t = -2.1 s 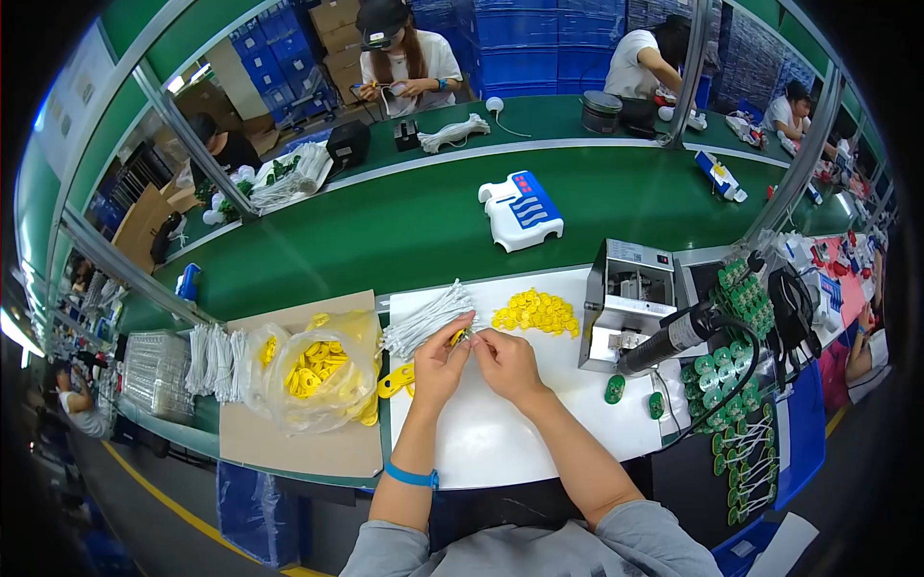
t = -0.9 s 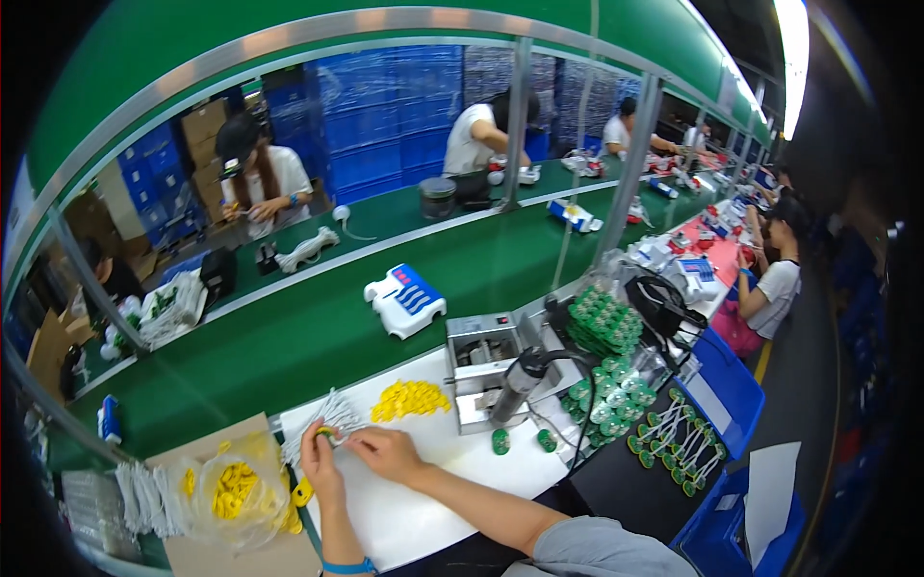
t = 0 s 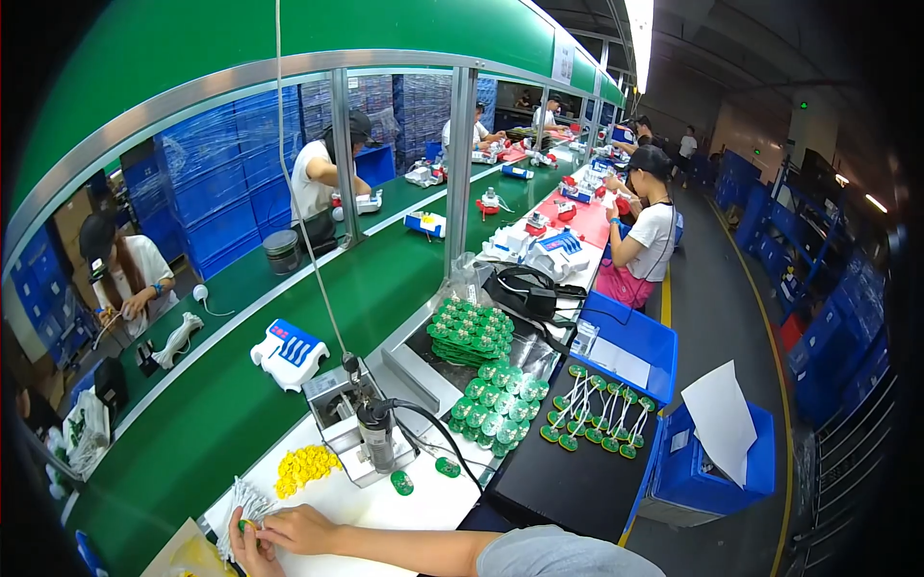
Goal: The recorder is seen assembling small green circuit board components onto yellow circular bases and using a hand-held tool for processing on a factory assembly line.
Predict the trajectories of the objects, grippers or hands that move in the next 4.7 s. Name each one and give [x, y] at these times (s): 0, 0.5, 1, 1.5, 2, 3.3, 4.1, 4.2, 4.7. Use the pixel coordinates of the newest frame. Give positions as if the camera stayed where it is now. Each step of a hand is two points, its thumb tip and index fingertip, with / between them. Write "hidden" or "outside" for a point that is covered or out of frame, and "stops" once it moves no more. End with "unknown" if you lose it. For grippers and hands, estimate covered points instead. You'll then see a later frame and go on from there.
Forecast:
green circuit board on yellow base: [247, 527] [237, 529] [207, 536] [349, 575] [603, 415] [643, 413] stops
short white cable: [261, 528] [253, 533] [218, 534] [334, 552] [615, 394] hidden hidden hidden hidden
yellow oval base: [275, 562] [275, 562] [275, 562] [275, 562] [275, 562] [275, 562] [292, 575] outside [309, 573]
left hand: [255, 525]/[232, 505] [231, 534]/[223, 513] [191, 538]/[194, 529] [255, 536]/[255, 515] [329, 504]/[327, 491] outside outside outside outside
right hand: [263, 532]/[276, 530] [247, 521]/[247, 525] [217, 548]/[203, 532] [360, 573]/[346, 564] [606, 412]/[606, 413] outside outside outside outside/[331, 568]

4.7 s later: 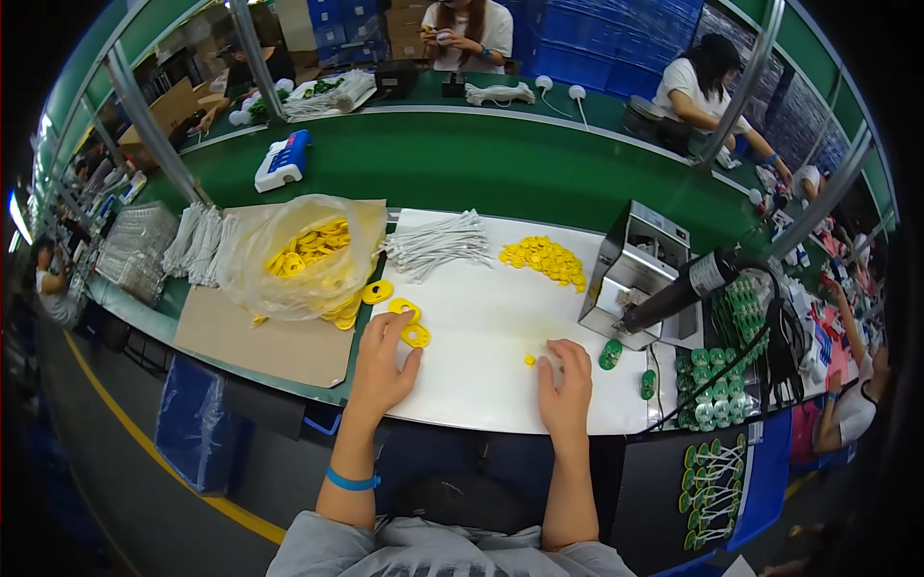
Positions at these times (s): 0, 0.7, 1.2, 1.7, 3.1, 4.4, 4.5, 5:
yellow oval base: [414, 336] [418, 345] [433, 363] [437, 363] [527, 377] stops
small yellow button: [530, 359] [541, 354] [533, 351] [534, 354] [536, 346] [563, 351] [561, 351] [555, 351]
green oval circuit board: [611, 353] [611, 353] [611, 353] [611, 353] [611, 353] [611, 349] [596, 349] [584, 350]
left hand: [416, 354]/[412, 317] [445, 347]/[427, 313] [454, 363]/[441, 339] [458, 362]/[453, 337] [531, 362]/[533, 316] [557, 365]/[562, 345] [555, 364]/[561, 347] [549, 364]/[556, 342]
right hand: [545, 362]/[553, 346] [538, 363]/[550, 354] [528, 357]/[543, 350] [526, 358]/[544, 352] [541, 347]/[547, 344] [627, 344]/[630, 338] [619, 344]/[621, 338] [605, 347]/[612, 327]

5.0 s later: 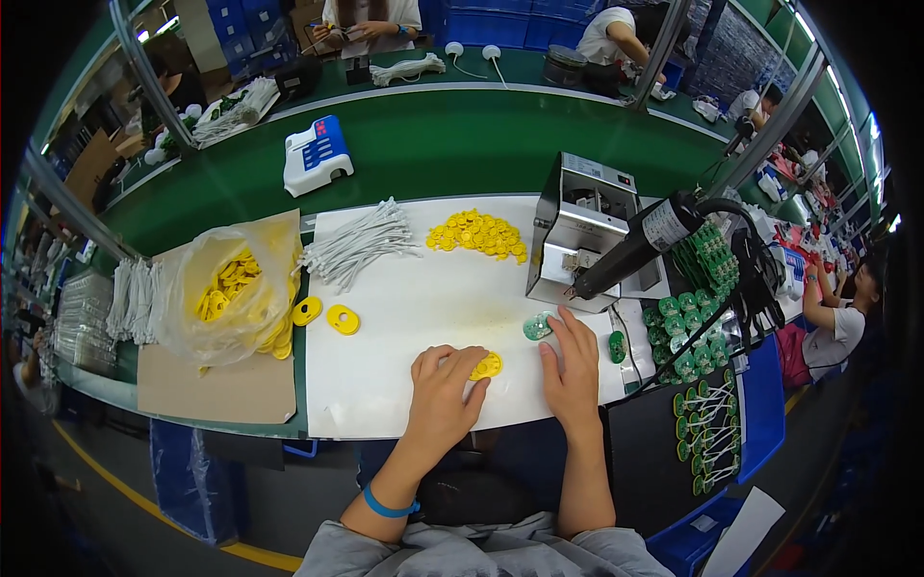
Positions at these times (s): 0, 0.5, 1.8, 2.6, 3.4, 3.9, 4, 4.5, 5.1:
yellow oval base: [485, 366] [496, 364] [509, 382] [498, 370] [507, 373] [509, 346] [511, 343] [520, 347] [522, 367]
small yellow button: [487, 366] [498, 364] [511, 382] [500, 370] [509, 373] [510, 346] [513, 343] hidden hidden
green oval circuit board: [539, 327] [541, 328] [550, 333] [541, 336] [537, 331] [533, 319] [532, 320] [508, 358] [511, 367]
left hand: [483, 383]/[485, 355] [493, 385]/[487, 330] [509, 401]/[493, 336] [495, 390]/[491, 334] [504, 389]/[499, 334] [507, 366]/[485, 299] [508, 362]/[482, 298] [515, 372]/[492, 305] [527, 385]/[502, 310]
right hand: [549, 347]/[555, 321] [560, 344]/[562, 325] [590, 351]/[588, 341] [565, 343]/[569, 341] [556, 339]/[560, 339] [556, 325]/[559, 326] [556, 325]/[554, 327] [529, 344]/[529, 351] [532, 350]/[528, 350]

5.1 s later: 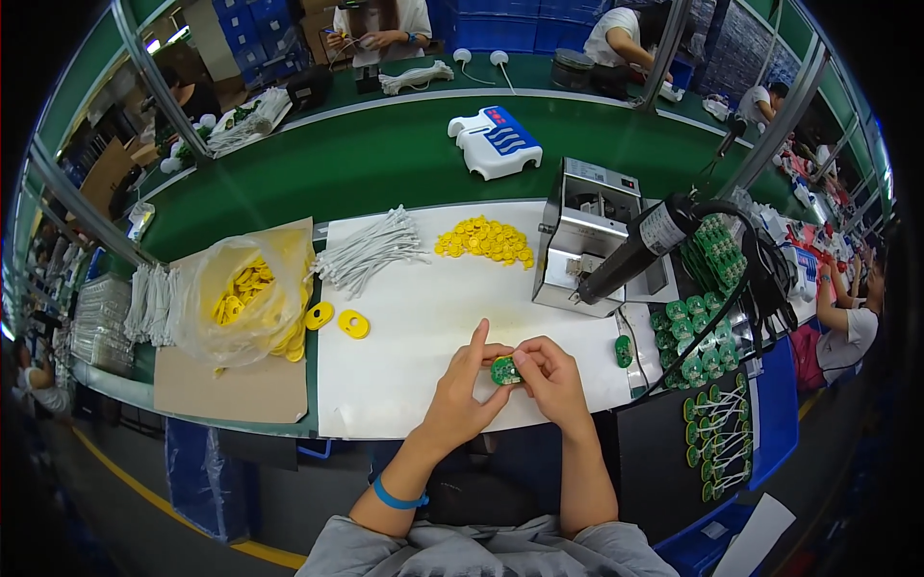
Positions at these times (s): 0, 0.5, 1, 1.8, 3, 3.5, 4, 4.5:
yellow oval base: [505, 369] [508, 353] [493, 357] [493, 351] hidden hidden hidden hidden
green oval circuit board: [505, 371] [509, 359] [495, 362] [494, 355] [522, 344] [515, 337] [508, 330] [502, 324]
black electric screwdriver: [638, 250] [638, 250] [638, 250] [638, 250] [638, 250] [664, 281] [643, 226] [626, 287]
left hand: [511, 386]/[482, 316] [498, 365]/[502, 346] [483, 365]/[487, 352] [481, 360]/[476, 337] [522, 354]/[520, 336] unknown
right hand: [517, 354]/[514, 354] [520, 345]/[517, 347] [508, 349]/[499, 349] [508, 345]/[501, 343] [617, 319]/[637, 298] [643, 264]/[656, 213] [588, 200]/[601, 190] [565, 254]/[581, 225]

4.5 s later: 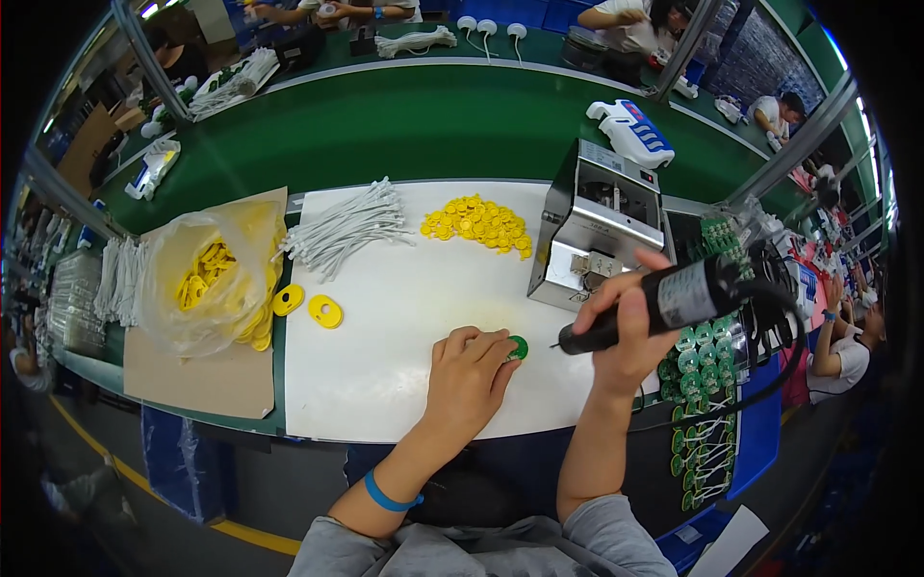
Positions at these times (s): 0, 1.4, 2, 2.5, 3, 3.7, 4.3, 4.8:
green oval circuit board: [515, 348] [494, 352] [495, 360] [495, 353] [489, 351] [494, 342] [488, 356] [492, 370]
black electric screwdriver: [653, 307] [634, 376] [646, 388] [639, 374] [613, 326] [604, 312] [597, 317] [688, 240]
left hand: [512, 363]/[513, 346] [507, 381]/[495, 364] [503, 394]/[501, 384] [507, 391]/[505, 376] [485, 367]/[489, 356] [489, 358]/[493, 349] [482, 374]/[485, 366] [487, 388]/[491, 368]
right hand: [627, 289]/[640, 246] [630, 388]/[634, 311] [650, 412]/[650, 331] [628, 387]/[634, 312] [577, 318]/[597, 273] [555, 296]/[569, 270] [538, 309]/[561, 279] [643, 203]/[669, 195]

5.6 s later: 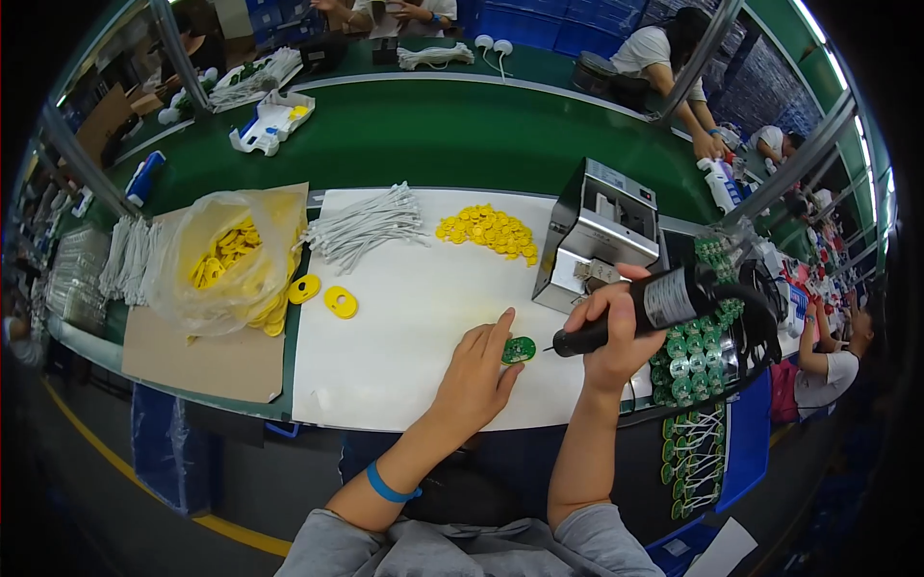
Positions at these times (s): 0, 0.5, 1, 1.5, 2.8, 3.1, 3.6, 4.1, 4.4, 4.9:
yellow oval base: hidden hidden hidden hidden [426, 379] [417, 374] [395, 371] [395, 359] [396, 361] [403, 361]
green oval circuit board: [518, 349] [501, 352] hidden hidden [424, 383] [416, 378] [394, 376] [398, 364] [404, 360] [410, 361]
black electric screwdriver: [638, 310] [583, 332] [575, 328] [570, 330] [653, 278] stops
short white cable: hidden hidden hidden hidden [389, 242] [389, 249] [502, 367] [484, 335] [439, 364] [443, 368]
left hand: [519, 367]/[511, 311] [509, 368]/[503, 311] [511, 370]/[506, 313] [509, 373]/[505, 316] [427, 397]/[426, 368] [418, 391]/[417, 365] [404, 388]/[391, 362] [410, 371]/[395, 334] [415, 373]/[403, 338] [421, 372]/[410, 339]
right hand: [618, 292]/[617, 265] [554, 325]/[577, 278] [528, 327]/[550, 293] [517, 334]/[543, 298] [400, 254]/[407, 245] [391, 252]/[396, 241] [504, 318]/[478, 309] [474, 343]/[472, 303] [438, 364]/[438, 347] [436, 365]/[442, 357]

